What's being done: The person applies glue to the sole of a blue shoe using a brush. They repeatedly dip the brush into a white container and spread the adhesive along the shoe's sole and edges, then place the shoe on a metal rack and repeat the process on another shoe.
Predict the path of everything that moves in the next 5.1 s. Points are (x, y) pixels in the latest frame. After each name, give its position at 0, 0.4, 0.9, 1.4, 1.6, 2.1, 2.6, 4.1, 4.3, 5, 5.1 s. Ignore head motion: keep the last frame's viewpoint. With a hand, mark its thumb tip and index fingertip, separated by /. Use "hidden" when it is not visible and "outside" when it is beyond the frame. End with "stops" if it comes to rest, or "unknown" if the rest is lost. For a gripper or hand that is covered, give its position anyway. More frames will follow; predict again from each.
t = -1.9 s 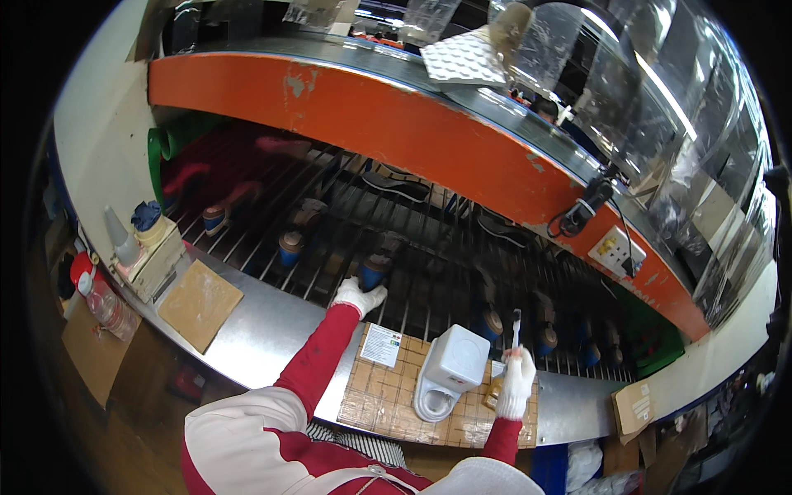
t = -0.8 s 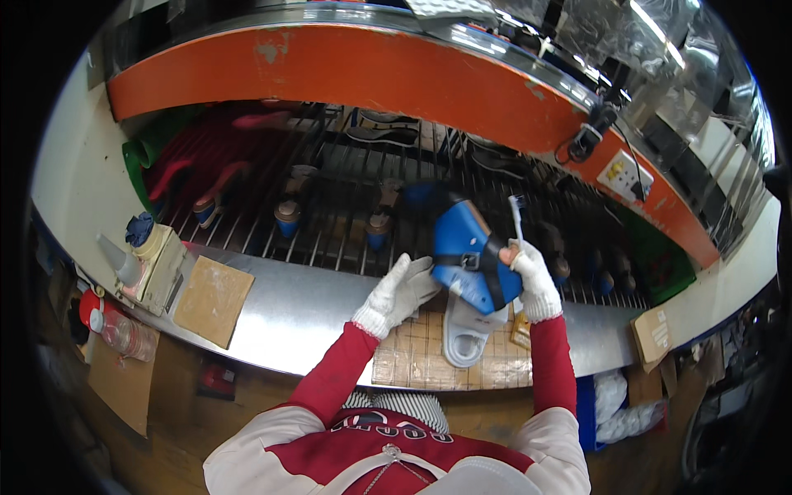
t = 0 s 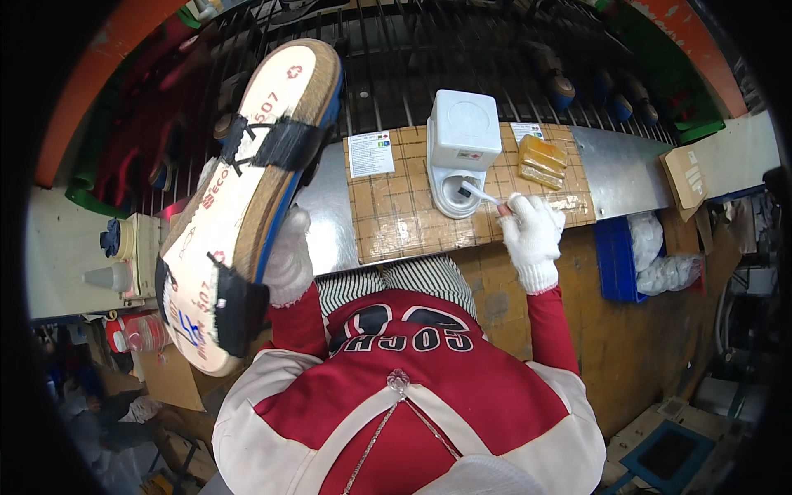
white-handled glue brush: (483, 196) (480, 198) (481, 194) (428, 173) (429, 136) (433, 116) (429, 144) (416, 186) (416, 197) (405, 141) (406, 165)
black-strapped sandal on blue last: (247, 204) (264, 223) (367, 206) (390, 191) (389, 190) (388, 185) (383, 189) (357, 183) (350, 183) (343, 168) (336, 170)
left hand: (281, 208)/(244, 182) (246, 213)/(202, 199) (362, 189)/(343, 173) (379, 195)/(378, 189) (378, 199)/(374, 193) (374, 195)/(372, 191) (369, 189)/(372, 184) (351, 180)/(344, 172) (347, 174)/(338, 164) (342, 163)/(307, 149) (337, 166)/(297, 152)
right hand: (502, 210)/(509, 208) (498, 204)/(506, 205) (502, 206)/(507, 204) (453, 195)/(455, 183) (450, 164)/(455, 151) (464, 134)/(471, 118) (462, 155)/(468, 140) (449, 194)/(454, 180) (444, 206)/(449, 192) (439, 158)/(441, 150) (436, 171)/(435, 165)

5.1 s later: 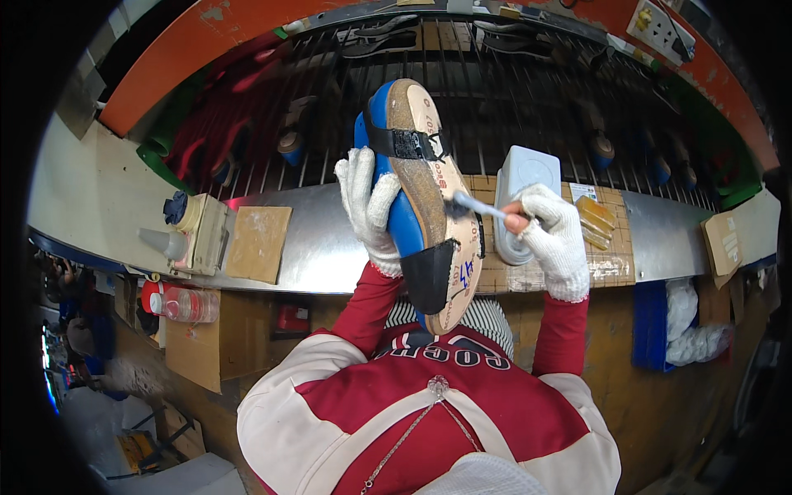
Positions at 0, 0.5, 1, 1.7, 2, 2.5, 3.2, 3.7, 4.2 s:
white-handled glue brush: (483, 208) (486, 247) (476, 223) (487, 249) (498, 259) (497, 236) (472, 175) (476, 194) (495, 209)
black-strapped sandal on blue last: (421, 200) (413, 197) (415, 201) (426, 192) (435, 190) (438, 190) (456, 182) (455, 226) (468, 259)
left hand: (426, 197)/(397, 177) (423, 190)/(394, 168) (416, 189)/(401, 170) (420, 180)/(403, 153) (427, 184)/(411, 150) (427, 185)/(414, 151) (454, 240)/(445, 189) (458, 296)/(476, 248) (465, 318)/(491, 275)
right hand: (507, 217)/(506, 212) (501, 269)/(498, 264) (495, 246)/(498, 240) (499, 266)/(504, 255) (508, 276)/(510, 267) (508, 254)/(516, 242) (488, 191)/(494, 172) (486, 206)/(490, 190) (508, 224)/(511, 212)

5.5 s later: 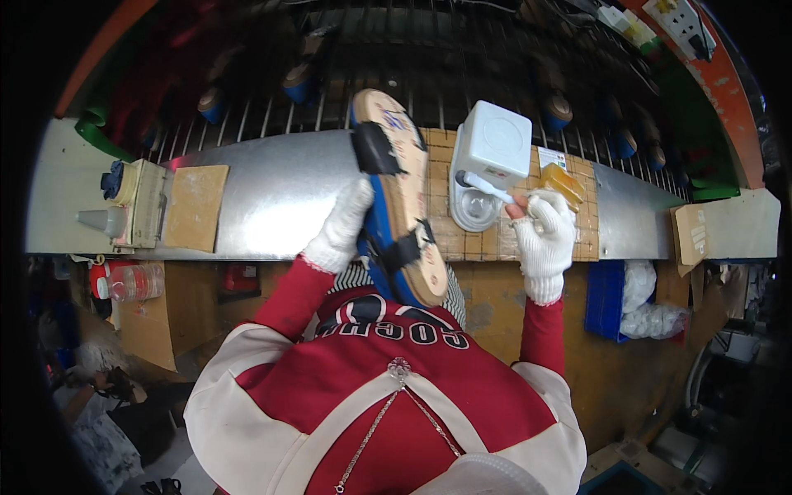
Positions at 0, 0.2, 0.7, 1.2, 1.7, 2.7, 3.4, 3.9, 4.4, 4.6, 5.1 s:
white-handled glue brush: (489, 189) (468, 186) (440, 142) (447, 159) (458, 141) (425, 172) (435, 209) (446, 201) (456, 199) (450, 216) (442, 221)
black-strapped sandal on blue last: (396, 198) (412, 201) (402, 207) (396, 203) (405, 200) (387, 206) (383, 195) (385, 189) (388, 193) (383, 193) (368, 196)
left hand: (360, 180)/(398, 170) (385, 199)/(415, 178) (382, 212)/(405, 185) (370, 188)/(409, 179) (366, 176)/(415, 163) (363, 183)/(388, 170) (359, 168)/(382, 158) (360, 155)/(381, 152) (361, 159)/(384, 151) (354, 163)/(370, 155) (347, 169)/(350, 154)
right hand: (507, 212)/(516, 206) (489, 208)/(499, 194) (467, 167)/(476, 155) (469, 174)/(475, 159) (475, 172)/(483, 162) (446, 197)/(454, 189) (452, 224)/(458, 212) (462, 220)/(467, 207) (465, 218)/(470, 207) (463, 231)/(466, 221) (466, 238)/(472, 225)

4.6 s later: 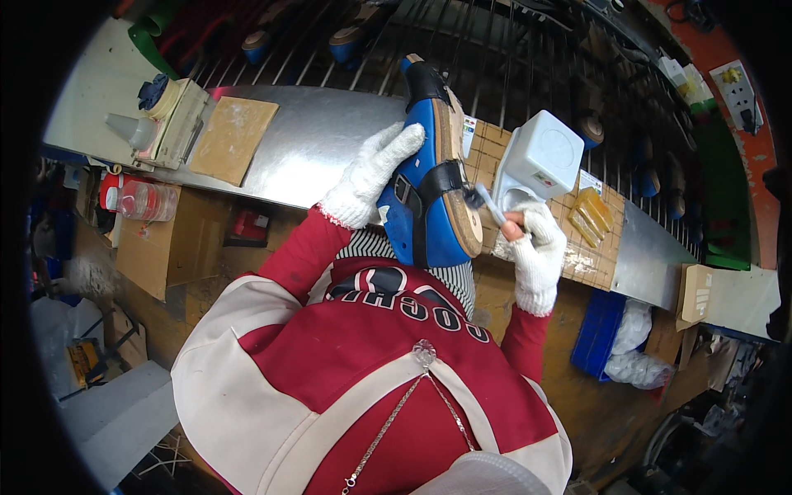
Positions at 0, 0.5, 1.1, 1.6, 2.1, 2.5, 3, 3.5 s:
white-handled glue brush: (491, 207) (484, 209) (489, 208) (486, 169) (430, 172) (482, 121) (496, 152) (599, 188)
black-strapped sandal on blue last: (436, 167) (419, 165) (419, 164) (423, 166) (390, 191) (395, 167) (423, 124) (464, 55)
left hand: (420, 129)/(430, 128) (411, 132)/(410, 122) (406, 113)/(422, 124) (450, 157)/(464, 134) (397, 181)/(423, 168) (359, 134)/(413, 139) (411, 118)/(431, 126) (441, 56)/(470, 66)
right hand: (501, 224)/(505, 216) (503, 231)/(511, 220) (501, 225)/(508, 211) (495, 187)/(502, 169) (457, 182)/(462, 162) (504, 155)/(514, 151) (512, 184)/(522, 179) (588, 206)/(578, 205)

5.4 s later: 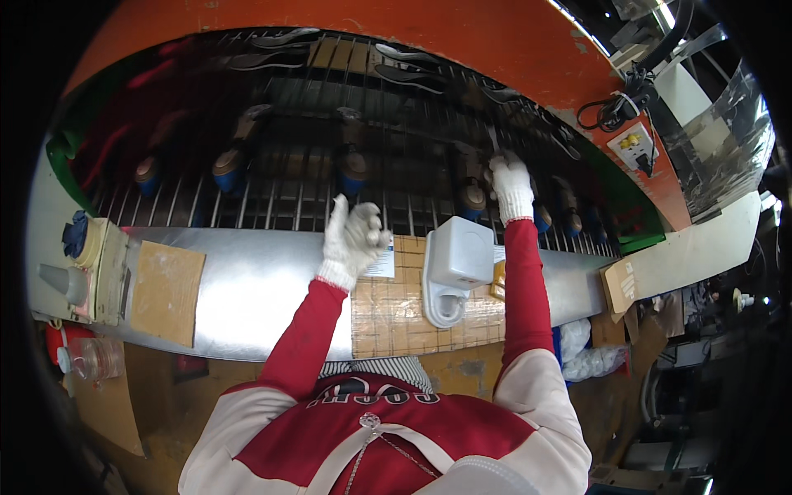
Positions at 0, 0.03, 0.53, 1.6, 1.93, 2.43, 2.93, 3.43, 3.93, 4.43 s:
white-handled glue brush: (494, 141) (497, 148) (491, 167) (466, 310) (454, 305) (455, 312) (445, 305) (415, 272) (422, 263) (419, 289)
black-strapped sandal on blue last: (470, 186) (470, 186) (469, 182) (332, 291) (260, 281) (284, 317) (382, 310) (387, 314) (385, 313) (383, 308)
left hand: (335, 197)/(363, 210) (348, 202)/(374, 218) (375, 208)/(408, 217) (301, 320)/(322, 260) (304, 318)/(272, 255) (279, 303)/(298, 256) (358, 301)/(346, 277) (373, 332)/(350, 265) (377, 338)/(355, 267) (373, 322)/(351, 252)
right hand: (488, 159)/(485, 158) (494, 164)/(493, 166) (471, 179)/(484, 178) (476, 321)/(480, 318) (469, 318)/(474, 316) (471, 318)/(468, 320) (463, 317)/(476, 311) (430, 295)/(434, 281) (444, 279)/(451, 266) (442, 301)/(444, 287)

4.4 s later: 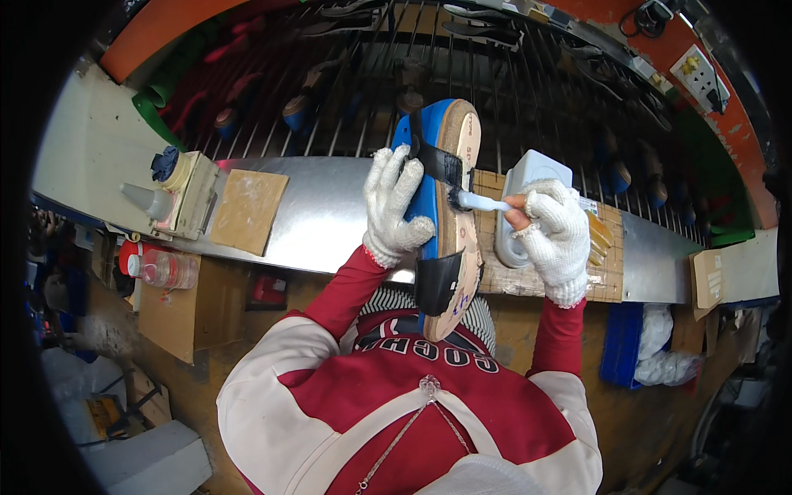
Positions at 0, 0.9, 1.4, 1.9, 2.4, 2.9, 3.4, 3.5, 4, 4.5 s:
white-handled glue brush: (483, 203) (490, 211) (491, 250) (492, 197) (491, 233) (498, 245) (499, 214) (503, 212) (500, 229) (460, 189)
black-strapped sandal on blue last: (443, 217) (444, 199) (434, 189) (437, 188) (443, 188) (444, 186) (443, 182) (444, 180) (462, 185) (445, 169)
left hand: (432, 230)/(416, 159) (430, 194)/(419, 155) (435, 178)/(426, 163) (443, 180)/(438, 163) (439, 174)/(431, 143) (435, 166)/(423, 131) (438, 167)/(428, 133) (437, 166)/(427, 131) (446, 170)/(430, 120) (477, 212)/(457, 148)
right hand: (505, 219)/(509, 203) (507, 229)/(510, 219) (501, 266)/(502, 256) (506, 223)/(514, 210) (501, 246)/(508, 231) (505, 261)/(508, 251) (512, 240)/(521, 224) (516, 236)/(527, 219) (511, 242)/(519, 222) (487, 195)/(485, 170)

